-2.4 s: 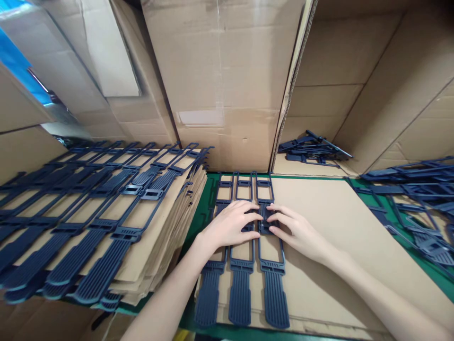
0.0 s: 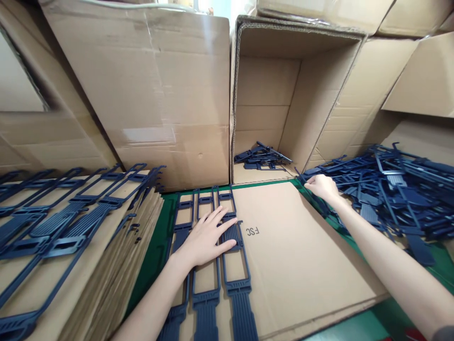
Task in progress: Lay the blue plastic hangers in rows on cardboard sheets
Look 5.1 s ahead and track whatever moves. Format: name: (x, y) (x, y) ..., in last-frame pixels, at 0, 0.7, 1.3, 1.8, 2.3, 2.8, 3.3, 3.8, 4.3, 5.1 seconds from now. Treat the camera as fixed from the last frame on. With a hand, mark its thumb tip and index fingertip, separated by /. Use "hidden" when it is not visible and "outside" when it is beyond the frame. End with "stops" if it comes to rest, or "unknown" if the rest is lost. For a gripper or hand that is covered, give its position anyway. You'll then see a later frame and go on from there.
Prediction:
blue plastic hanger: (321, 199) (265, 218) (257, 215) (251, 214) stops
blue plastic hanger: (386, 249) (386, 249) (386, 249) (386, 249) (386, 249) (381, 246) (377, 244) (362, 212) (346, 202) (352, 220)
right hand: (307, 186)/(307, 185) (265, 205)/(264, 206) (265, 211)/(263, 213) (260, 220)/(256, 220) (259, 221)/(256, 221) (306, 201)/(303, 201) (367, 246)/(366, 241) (375, 222)/(370, 218) (332, 196)/(331, 196) (345, 227)/(347, 222)

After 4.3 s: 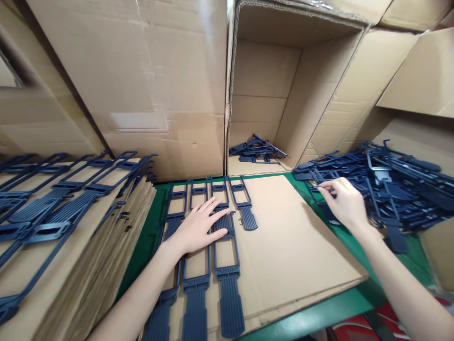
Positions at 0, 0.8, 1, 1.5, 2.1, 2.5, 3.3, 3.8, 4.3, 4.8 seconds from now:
blue plastic hanger: (333, 194) (337, 212) (335, 211) (347, 192) (328, 186) (304, 213) (292, 240) (272, 247) (271, 254) (272, 264)
right hand: (321, 189)/(320, 189) (331, 219)/(333, 214) (334, 216)/(335, 214) (371, 192)/(359, 192) (343, 199)/(327, 198) (323, 222)/(325, 220) (313, 254)/(310, 250) (290, 270)/(283, 256) (290, 281)/(283, 269) (290, 295)/(281, 277)

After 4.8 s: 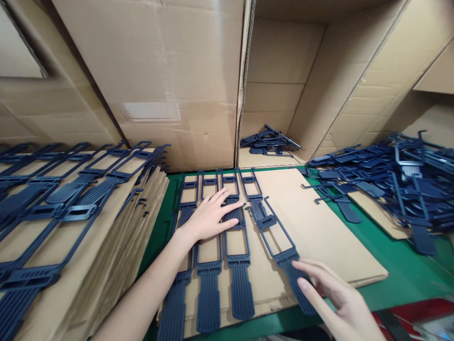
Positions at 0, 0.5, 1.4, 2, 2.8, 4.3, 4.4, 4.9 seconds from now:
blue plastic hanger: (284, 254) (277, 254) (274, 259) stops
right hand: (301, 285)/(292, 268) (288, 276)/(283, 257) (283, 263)/(278, 242) (270, 253)/(266, 238) (246, 197)/(245, 194) (245, 197)/(244, 198) stops

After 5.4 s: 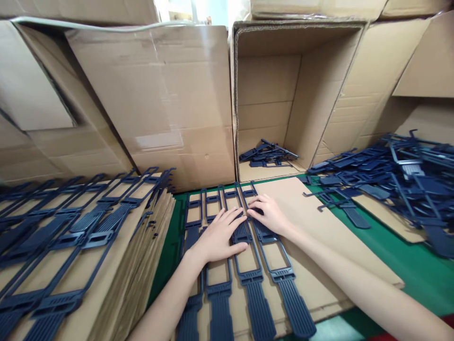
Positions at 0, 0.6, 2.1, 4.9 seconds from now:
blue plastic hanger: (339, 190) (333, 187) (286, 206) (276, 203)
blue plastic hanger: (348, 205) (348, 205) (348, 205) (376, 221)
right hand: (248, 210)/(248, 211) (315, 185)/(304, 182) (286, 195)/(284, 199) (383, 224)/(369, 215)

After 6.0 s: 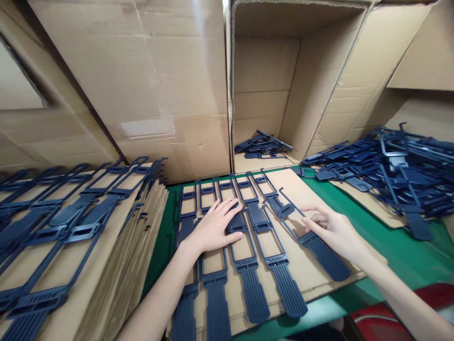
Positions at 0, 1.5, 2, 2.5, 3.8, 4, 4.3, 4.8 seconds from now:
blue plastic hanger: (307, 237) (305, 247) stops
blue plastic hanger: (316, 173) (316, 173) (316, 173) (316, 173) (311, 173) (310, 172) (311, 173) (308, 170)
left hand: (244, 237)/(245, 208) (289, 237)/(290, 209) (290, 236)/(292, 212) (291, 236)/(289, 207) (288, 236)/(288, 213) stops

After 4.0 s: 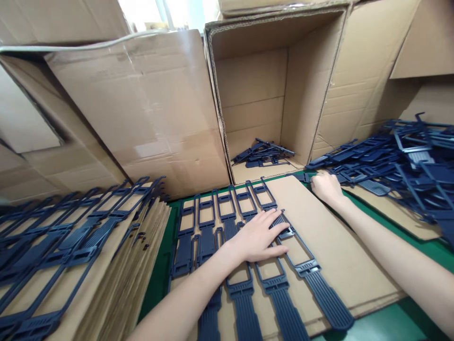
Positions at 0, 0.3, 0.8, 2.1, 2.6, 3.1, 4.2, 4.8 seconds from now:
blue plastic hanger: (316, 179) (317, 179) (314, 176) (310, 144) (314, 189) (309, 207) (296, 205) (290, 204)
right hand: (315, 184)/(315, 187) (316, 181)/(313, 184) (306, 182)/(306, 170) (306, 152)/(303, 141) (323, 191)/(301, 187) (294, 196)/(305, 197) (290, 200)/(302, 201) (285, 191)/(298, 196)

